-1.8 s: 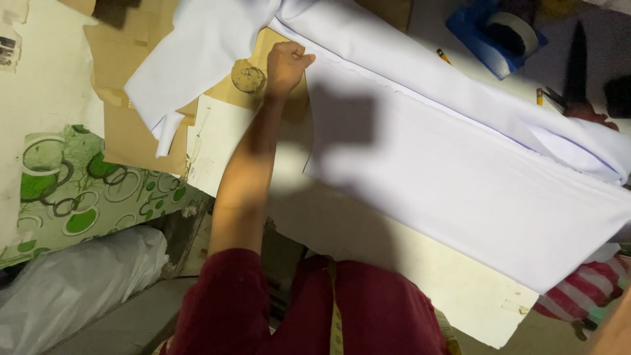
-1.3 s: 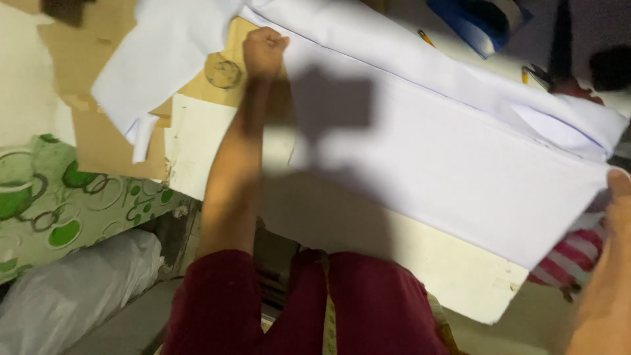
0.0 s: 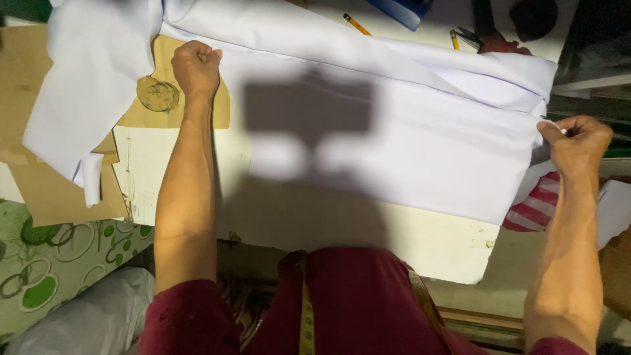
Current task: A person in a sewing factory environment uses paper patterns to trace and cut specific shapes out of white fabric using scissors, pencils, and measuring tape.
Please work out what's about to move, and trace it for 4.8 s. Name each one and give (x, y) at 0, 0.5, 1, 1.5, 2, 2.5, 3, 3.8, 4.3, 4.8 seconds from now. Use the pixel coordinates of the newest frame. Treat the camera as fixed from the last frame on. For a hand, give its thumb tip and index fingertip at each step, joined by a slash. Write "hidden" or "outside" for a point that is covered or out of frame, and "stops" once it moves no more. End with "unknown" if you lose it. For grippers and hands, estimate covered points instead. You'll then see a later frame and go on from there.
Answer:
white fabric: (394, 138) (394, 133) (393, 130) (377, 138) stops
notched tan paper pattern: (173, 104) (173, 104) (173, 104) (173, 104) (173, 104) (169, 97) (135, 110) (280, 156) stops
round metal weight: (158, 95) (158, 95) (158, 95) (158, 95) (158, 95) (155, 96) (149, 89) (138, 127) stops
left hand: (216, 53)/(208, 63) (353, 132)/(341, 104) (316, 146)/(296, 117) (288, 158)/(273, 129) (267, 176)/(259, 147) (173, 130)/(133, 114) (156, 109)/(111, 80) (179, 164)/(172, 162) (241, 187)/(239, 186) (266, 201)/(262, 184)
right hand: (540, 121)/(553, 127) (361, 141)/(373, 106) (346, 161)/(370, 124) (338, 173)/(361, 140) (236, 163)/(241, 135) (215, 127)/(207, 117) (185, 131)/(179, 124) (337, 192)/(324, 181) (345, 195)/(333, 185) (338, 197)/(327, 188)

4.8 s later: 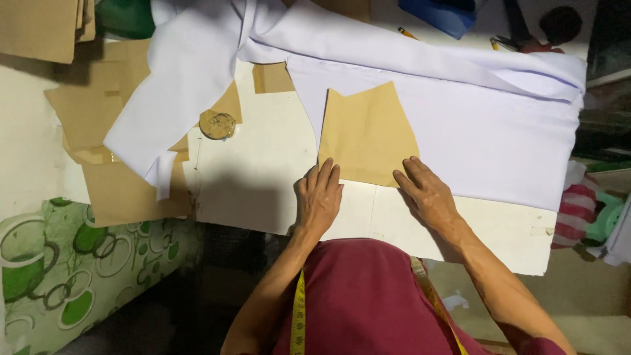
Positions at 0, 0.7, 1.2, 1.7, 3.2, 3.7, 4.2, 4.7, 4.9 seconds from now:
left hand: (341, 186)/(339, 168) (367, 200)/(365, 172) (364, 200)/(362, 172) (364, 199)/(362, 171) (365, 201)/(368, 169) (365, 200)/(367, 169) (370, 187)/(365, 170) (379, 167)/(373, 140) (384, 168)/(377, 136)
right hand: (404, 185)/(395, 174) (402, 186)/(392, 175) (401, 186)/(392, 176) (403, 186)/(394, 175) (416, 188)/(416, 197) (417, 184)/(418, 194) (412, 189)/(424, 188) (413, 186)/(409, 165) (403, 178)/(403, 153)

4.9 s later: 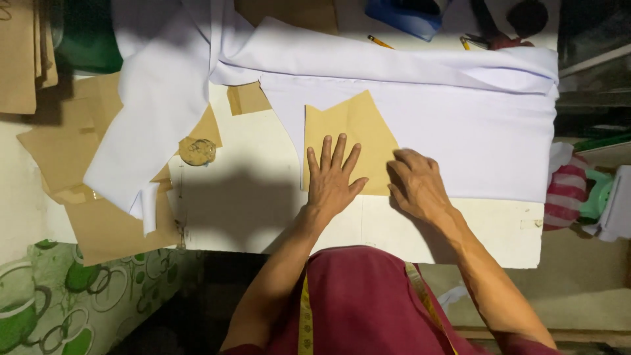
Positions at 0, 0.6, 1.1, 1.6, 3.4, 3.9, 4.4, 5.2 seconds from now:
round metal weight: (197, 151) (197, 151) (197, 151) (207, 148) (362, 140) stops
left hand: (367, 179)/(357, 148) (364, 181)/(356, 147) (354, 174)/(350, 149) (357, 179)/(353, 147) (226, 75)/(223, 80) (244, 95)/(226, 84) (268, 128)/(252, 111) (299, 195)/(291, 178)
right hand: (388, 187)/(386, 163) (347, 127)/(354, 94) (211, 168)/(206, 132) (212, 171)/(208, 132) (314, 25)/(323, 22) (483, 32)/(489, 21) (483, 35)/(493, 26) (489, 35)/(489, 25)

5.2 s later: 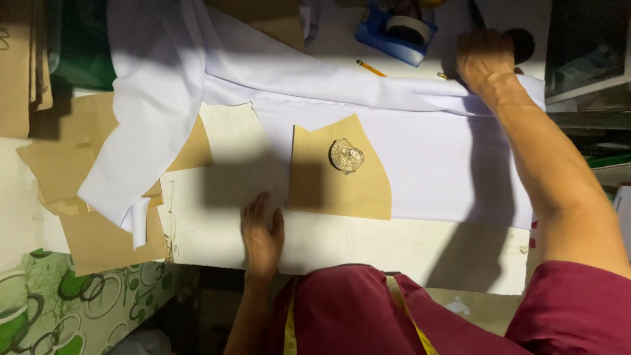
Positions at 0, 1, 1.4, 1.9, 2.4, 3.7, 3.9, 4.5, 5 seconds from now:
large red-handled shears: (479, 22) (479, 22) (479, 22) (481, 51) (523, 47) (447, 125) stops
long yellow pencil: (372, 69) (372, 69) (372, 69) (372, 69) (372, 69) (377, 68) (366, 60) (462, 119) outside
left hand: (276, 210)/(268, 194) (417, 205)/(421, 188) (480, 164)/(494, 145) (475, 142)/(484, 117) (464, 79)/(479, 55) (361, 57)/(362, 60) (351, 61)/(353, 61) (503, 139)/(500, 133) (615, 184)/(604, 161)
right hand: (472, 57)/(472, 46) (530, 91)/(538, 81) (519, 127)/(524, 131) (479, 64)/(491, 62) (528, 48)/(540, 34) (446, 71)/(443, 70) (476, 40)/(472, 36) (534, 143)/(528, 138) outside

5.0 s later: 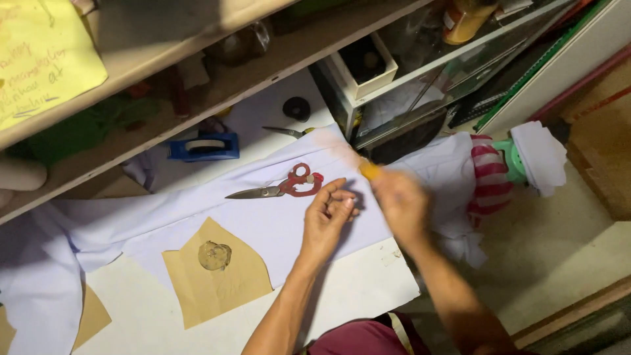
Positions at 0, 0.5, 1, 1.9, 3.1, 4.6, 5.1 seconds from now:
small yellow-handled scissors: (298, 133) (298, 133) (298, 133) (289, 127) (305, 244) (294, 315) (293, 311)
long yellow pencil: (367, 170) (406, 63) (410, 68) hidden hidden hidden hidden
left hand: (350, 200)/(344, 183) (325, 241)/(327, 234) (325, 243)/(327, 237) (302, 273)/(304, 264) (246, 295)/(253, 291) (248, 286)/(239, 264) (249, 284)/(239, 262)
right hand: (381, 178)/(380, 177) (408, 71)/(408, 66) (406, 75)/(408, 76) (293, 133)/(293, 132) (293, 264)/(289, 255) (270, 344)/(279, 353) (263, 336)/(273, 344)

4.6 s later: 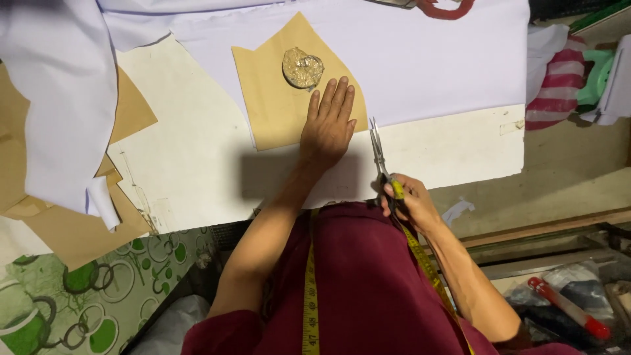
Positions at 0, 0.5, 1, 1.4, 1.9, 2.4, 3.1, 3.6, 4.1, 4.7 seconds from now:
small yellow-handled scissors: (383, 168) (378, 162) (380, 160) (376, 149) (375, 137) (375, 125) (378, 113) (378, 99) (372, 89) (363, 79)
left hand: (355, 120)/(353, 88) (355, 118)/(352, 86) (354, 117)/(350, 84) (353, 115)/(348, 83) (352, 117)/(347, 82) (351, 116)/(347, 80) (350, 116)/(344, 80) stops
right hand: (384, 184)/(386, 196) (372, 176)/(375, 187) (373, 176)/(377, 187) (370, 165)/(375, 176) (372, 152)/(377, 164) (374, 141)/(379, 152) (379, 128)/(389, 137) (383, 117)/(392, 125) (380, 108)/(389, 115) (371, 97)/(381, 105)

